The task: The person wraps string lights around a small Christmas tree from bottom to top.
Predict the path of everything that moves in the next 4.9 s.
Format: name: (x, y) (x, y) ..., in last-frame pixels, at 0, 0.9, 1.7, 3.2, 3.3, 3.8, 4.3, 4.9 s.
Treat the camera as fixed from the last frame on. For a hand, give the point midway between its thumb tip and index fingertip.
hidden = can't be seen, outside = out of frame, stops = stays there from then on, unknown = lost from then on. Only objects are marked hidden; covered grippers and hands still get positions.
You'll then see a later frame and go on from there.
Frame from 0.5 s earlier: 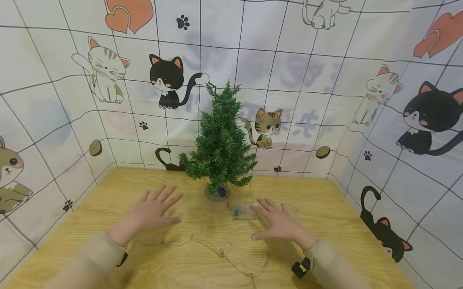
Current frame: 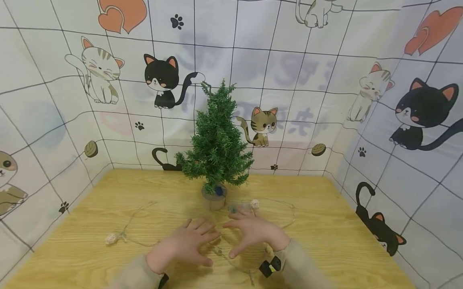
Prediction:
string lights: (219, 252) (212, 241) (181, 218) (210, 221) (205, 217) (184, 204) (159, 188) (124, 171)
left hand: (220, 249) (208, 239) (175, 218) (207, 222) (201, 217) (172, 196) (144, 179) (99, 161)
right hand: (229, 240) (223, 262) (221, 245) (217, 231) (217, 233) (221, 237) (222, 239) (220, 241)

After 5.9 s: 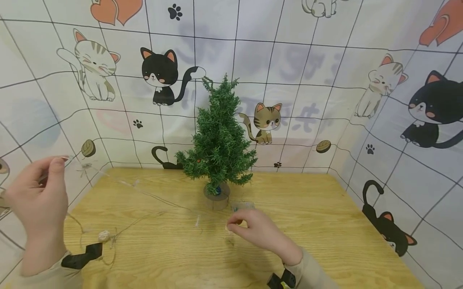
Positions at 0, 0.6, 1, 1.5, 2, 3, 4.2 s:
string lights: (135, 185) (144, 177) (146, 168) (160, 165) (170, 160) (181, 158) (197, 133)
left hand: (62, 159) (76, 160) (80, 160) (90, 159) (106, 161) (130, 140) (174, 106)
right hand: (230, 227) (240, 187) (242, 170) (249, 162) (251, 160) (251, 168) (214, 139)

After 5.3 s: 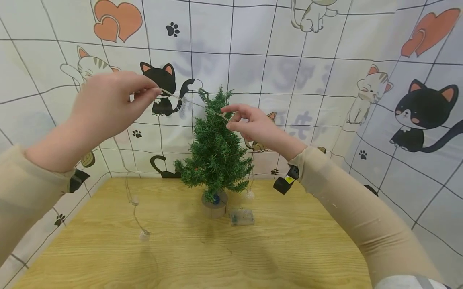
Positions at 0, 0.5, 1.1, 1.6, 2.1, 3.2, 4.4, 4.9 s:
string lights: (194, 104) (191, 90) (195, 90) (203, 88) (202, 97) (227, 83) (201, 104) (196, 121)
left hand: (159, 92) (141, 74) (149, 76) (151, 71) (144, 86) (179, 56) (178, 101) (170, 114)
right hand: (227, 117) (248, 114) (250, 117) (248, 118) (247, 131) (258, 118) (252, 134) (250, 144)

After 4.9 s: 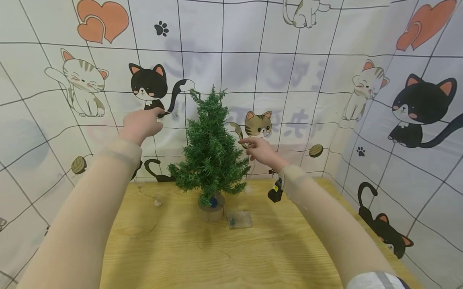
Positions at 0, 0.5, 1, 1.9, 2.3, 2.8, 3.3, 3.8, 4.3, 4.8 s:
string lights: (190, 123) (186, 132) (182, 142) (170, 159) (166, 163) (164, 161) (175, 167) (185, 157) (189, 164) (195, 169)
left hand: (161, 116) (150, 127) (145, 133) (120, 142) (118, 146) (146, 157) (170, 166) (178, 169) (178, 179) (177, 178)
right hand: (246, 145) (250, 144) (249, 154) (254, 147) (238, 143) (195, 150) (180, 153) (193, 149) (199, 159) (220, 158)

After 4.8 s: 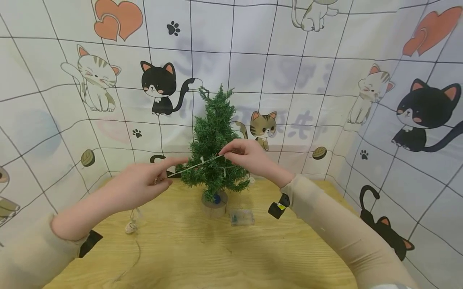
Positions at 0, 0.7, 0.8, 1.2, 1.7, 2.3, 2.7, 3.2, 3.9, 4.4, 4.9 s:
string lights: (201, 164) (205, 161) (204, 161) (204, 157) (203, 153) (205, 159) (205, 169) (205, 169) (204, 157) (216, 145) (223, 119)
left hand: (184, 171) (163, 174) (159, 173) (146, 173) (135, 170) (132, 161) (143, 157) (157, 145) (192, 136) (201, 130) (199, 123)
right hand: (225, 155) (235, 154) (235, 153) (240, 147) (247, 145) (245, 157) (245, 160) (246, 151) (213, 155) (220, 152) (244, 124)

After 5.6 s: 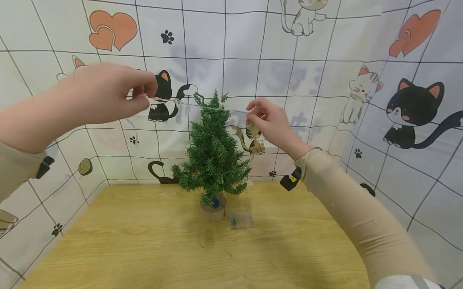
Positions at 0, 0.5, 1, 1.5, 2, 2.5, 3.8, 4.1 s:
string lights: (213, 108) (214, 101) (223, 89) (223, 83) (217, 88) (213, 106) (207, 143) (207, 143)
left hand: (150, 99) (141, 86) (161, 73) (170, 69) (169, 81) (168, 105) (150, 127) (144, 130)
right hand: (250, 113) (250, 119) (253, 112) (253, 108) (244, 108) (245, 119) (240, 141) (238, 141)

